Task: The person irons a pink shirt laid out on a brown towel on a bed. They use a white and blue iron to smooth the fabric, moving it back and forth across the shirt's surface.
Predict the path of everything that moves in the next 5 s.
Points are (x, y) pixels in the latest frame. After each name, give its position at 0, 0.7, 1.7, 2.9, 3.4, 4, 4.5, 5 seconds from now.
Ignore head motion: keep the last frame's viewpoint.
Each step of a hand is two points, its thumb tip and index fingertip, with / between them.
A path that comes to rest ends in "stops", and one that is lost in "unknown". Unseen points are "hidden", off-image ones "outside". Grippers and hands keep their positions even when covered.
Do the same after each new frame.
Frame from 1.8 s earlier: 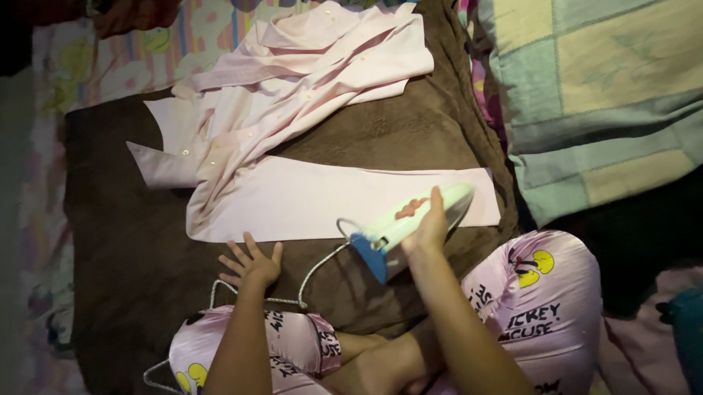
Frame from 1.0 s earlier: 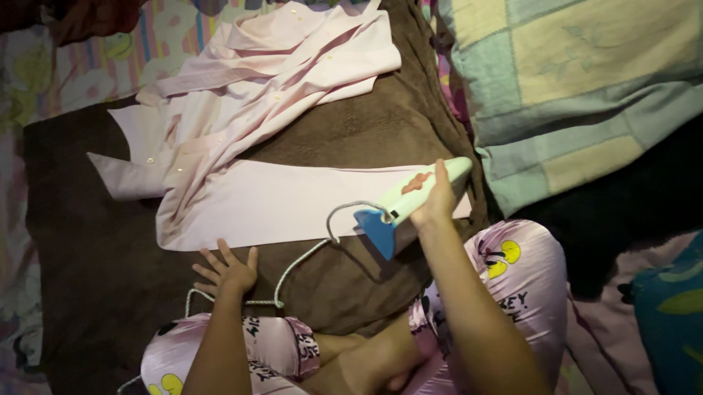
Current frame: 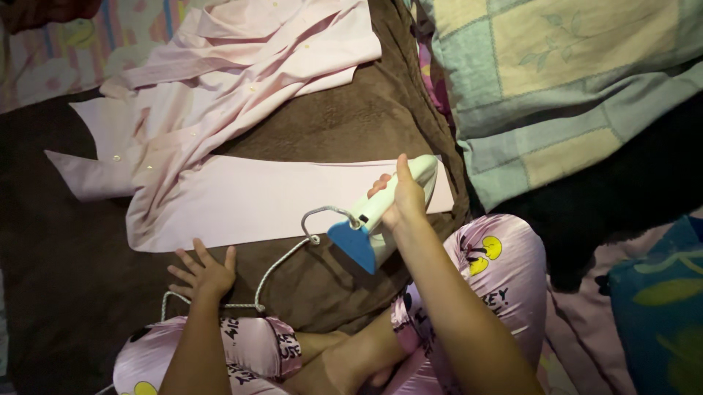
white and blue iron: (381, 211) (379, 212) (390, 227) (354, 229) (354, 212) (329, 218) (240, 222) (201, 230)
left hand: (235, 249)/(195, 240) (234, 249)/(195, 240) (235, 249)/(195, 241) (228, 251)/(188, 242) (226, 250)/(176, 247) (163, 247)/(155, 251) (162, 245)/(160, 246) (165, 246)/(164, 246)
right hand: (404, 158)/(393, 172) (419, 156)/(397, 176) (446, 191)/(410, 198) (362, 176)/(353, 203) (329, 207)/(346, 183) (309, 230)/(314, 203) (210, 234)/(228, 210) (172, 246)/(187, 221)

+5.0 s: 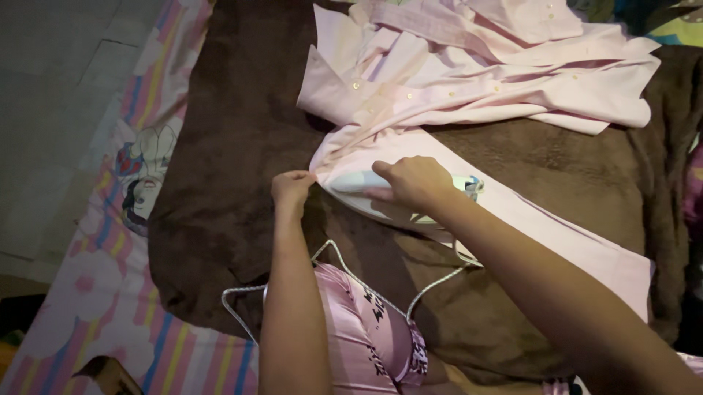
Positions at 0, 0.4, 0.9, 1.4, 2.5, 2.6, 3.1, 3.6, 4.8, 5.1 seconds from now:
white and blue iron: (400, 194) (402, 192) (474, 182) (473, 177) (396, 174) (395, 175) (430, 204) (504, 247) (474, 198) (463, 184)
left hand: (315, 177)/(312, 176) (317, 179)/(310, 179) (315, 179)/(309, 180) (313, 179)/(307, 180) (313, 175)/(308, 175) (316, 178)/(308, 176) (314, 176)/(308, 175) (309, 176)/(304, 173) (375, 177)/(368, 149) (374, 178)/(365, 150)
right hand: (368, 195)/(387, 177) (370, 188)/(387, 166) (452, 151)/(477, 142) (447, 159)/(465, 143) (365, 183)/(383, 163) (363, 185)/(381, 165) (397, 211)/(406, 187) (469, 252)/(479, 229) (449, 177)/(468, 167) (438, 157)/(460, 150)

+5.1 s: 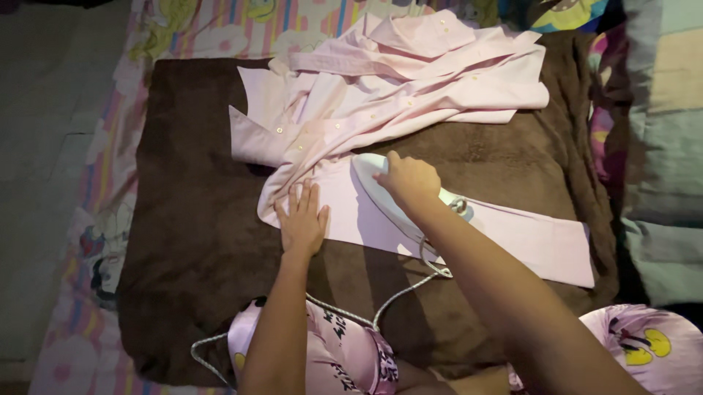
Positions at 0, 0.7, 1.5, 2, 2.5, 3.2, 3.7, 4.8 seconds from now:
white and blue iron: (404, 199) (521, 219) (577, 211) (451, 224) (476, 221) (588, 260) (559, 253) (394, 208)
left hand: (327, 208)/(314, 184) (328, 208)/(317, 183) (337, 229)/(313, 208) (338, 228)/(317, 205) (337, 226)/(321, 202) (335, 227)/(320, 202) (331, 226)/(314, 204) (319, 224)/(297, 203)
right hand: (374, 179)/(394, 167) (495, 194)/(519, 186) (557, 182)/(587, 177) (411, 217)/(424, 197) (440, 216)/(455, 198) (552, 262)/(557, 236) (522, 248)/(537, 228) (364, 191)/(383, 174)

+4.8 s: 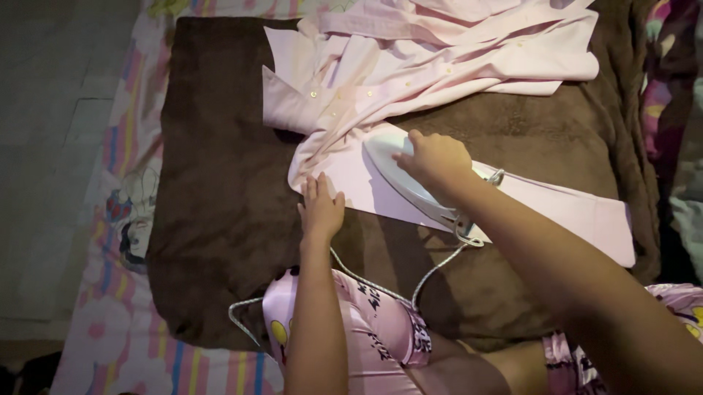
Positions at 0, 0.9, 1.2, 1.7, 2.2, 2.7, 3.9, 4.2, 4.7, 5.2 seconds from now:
white and blue iron: (424, 178) (441, 187) (470, 207) (387, 190) (425, 188) (549, 209) (516, 190) (570, 218) (521, 218) (390, 192)
left hand: (342, 195)/(320, 174) (342, 199)/(321, 178) (327, 188)/(319, 179) (294, 192)/(288, 191) (293, 191)/(290, 189) (291, 191)/(288, 190) (291, 190)/(288, 191) (296, 193)/(276, 186) (284, 191)/(281, 191) (284, 190)/(281, 192)
right hand: (394, 159)/(414, 143) (411, 182)/(427, 163) (434, 209)/(449, 188) (351, 199)/(371, 178) (391, 194)/(404, 170) (517, 198)/(534, 183) (481, 174)/(499, 157) (541, 206)/(563, 190) (479, 215)/(496, 194) (341, 195)/(355, 174)

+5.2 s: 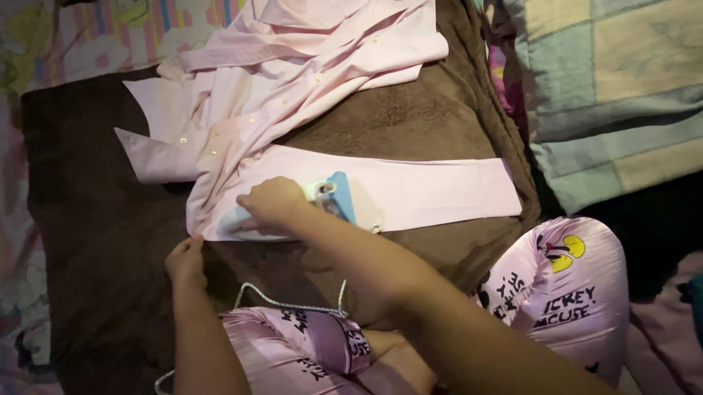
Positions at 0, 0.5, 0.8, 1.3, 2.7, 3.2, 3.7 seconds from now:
white and blue iron: (290, 213) (407, 200) (470, 203) (372, 210) (454, 196) (380, 152) (62, 145)
left hand: (201, 237)/(199, 240) (202, 235)/(200, 237) (200, 235)/(199, 237) (202, 235)/(202, 238) (203, 232)/(201, 233) (259, 253)/(245, 257) (255, 247)/(254, 250)
right hand: (240, 232)/(251, 206) (376, 215)/(379, 188) (445, 212)/(451, 188) (339, 226)/(350, 197) (427, 193)/(440, 168) (375, 136)/(393, 143) (69, 151)/(75, 137)

